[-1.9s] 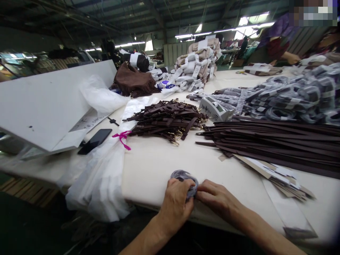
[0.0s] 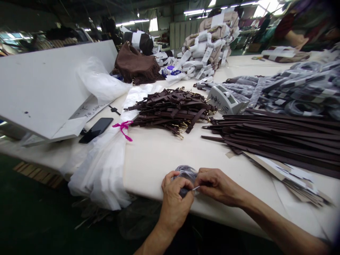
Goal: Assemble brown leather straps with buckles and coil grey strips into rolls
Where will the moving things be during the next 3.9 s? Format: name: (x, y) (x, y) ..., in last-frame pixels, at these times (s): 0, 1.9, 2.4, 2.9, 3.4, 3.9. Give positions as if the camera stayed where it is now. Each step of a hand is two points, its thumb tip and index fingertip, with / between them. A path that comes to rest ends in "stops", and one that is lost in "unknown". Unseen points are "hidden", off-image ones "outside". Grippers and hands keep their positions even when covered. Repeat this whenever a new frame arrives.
coiled strap in grey translucent wrap: (186, 178) hidden hidden (184, 165) (182, 168) (181, 168)
brown and white paper band: (195, 188) hidden hidden (195, 171) (195, 175) (196, 176)
right hand: (201, 189)/(197, 193) (252, 89)/(250, 94) (247, 93)/(247, 97) (234, 118)/(234, 124) (193, 179)/(198, 188) (192, 184)/(196, 189)

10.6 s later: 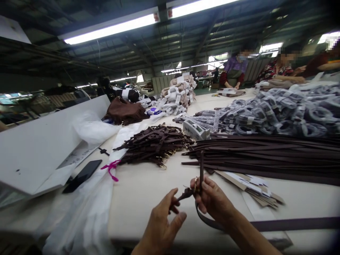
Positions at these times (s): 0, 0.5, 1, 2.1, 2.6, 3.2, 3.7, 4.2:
long brown leather strap: (218, 225) (217, 222) (240, 211) (239, 232) (238, 233) (231, 233) (222, 236) (208, 223)
short brown strap with gold buckle: (183, 196) (159, 218) (178, 208) (206, 215) (209, 213) (197, 202) (177, 184) (176, 184)
left hand: (182, 209)/(181, 192) (161, 191)/(167, 183) (196, 207)/(193, 204) (210, 210)/(202, 217) (213, 213)/(204, 218) (204, 203)/(199, 194) (199, 206)/(200, 209) (194, 208)/(196, 211)
right hand: (199, 184)/(194, 184) (196, 206)/(201, 214) (186, 209)/(177, 192) (226, 184)/(208, 189) (225, 191)/(208, 195) (215, 209)/(214, 207) (201, 193)/(197, 197) (201, 206)/(207, 216)

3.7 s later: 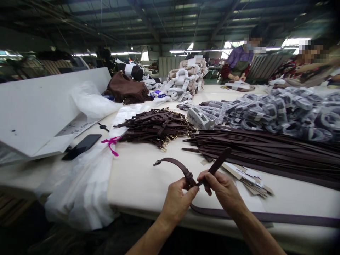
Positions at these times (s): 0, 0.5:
long brown leather strap: (218, 212) (205, 200)
right hand: (203, 174)/(198, 178) (202, 185)/(205, 195)

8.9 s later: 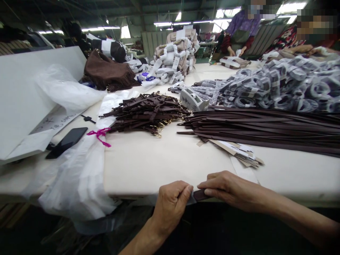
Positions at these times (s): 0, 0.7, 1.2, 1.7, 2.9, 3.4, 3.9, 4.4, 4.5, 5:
long brown leather strap: (201, 195) (199, 194) (200, 202) (203, 199) (192, 198) (193, 202) (187, 203) (181, 205) (182, 206) (178, 204)
short brown strap with gold buckle: hidden hidden hidden hidden (204, 192) (201, 199) (195, 199) (189, 200) (189, 202) (190, 199)
long clear plastic sleeve: (139, 208) (130, 224) (114, 246) (129, 212) (97, 246) (124, 226) (109, 239) (110, 228) (111, 231) (94, 250)
left hand: (191, 187)/(192, 199) (198, 193)/(203, 200) (186, 192)/(187, 200) (187, 208)/(183, 210) (198, 207)/(193, 209) (200, 210)/(196, 202) (195, 207)/(194, 208) (190, 213)/(189, 206) (189, 211)/(191, 209) (187, 203)/(189, 203)
right hand: (206, 193)/(205, 200) (202, 198)/(201, 202) (212, 210)/(215, 211) (206, 206)/(201, 197) (202, 193)/(203, 197) (204, 203)/(203, 204) (199, 201)/(201, 202) (191, 205)/(196, 208) (190, 207)/(194, 210) (191, 197)/(195, 197)

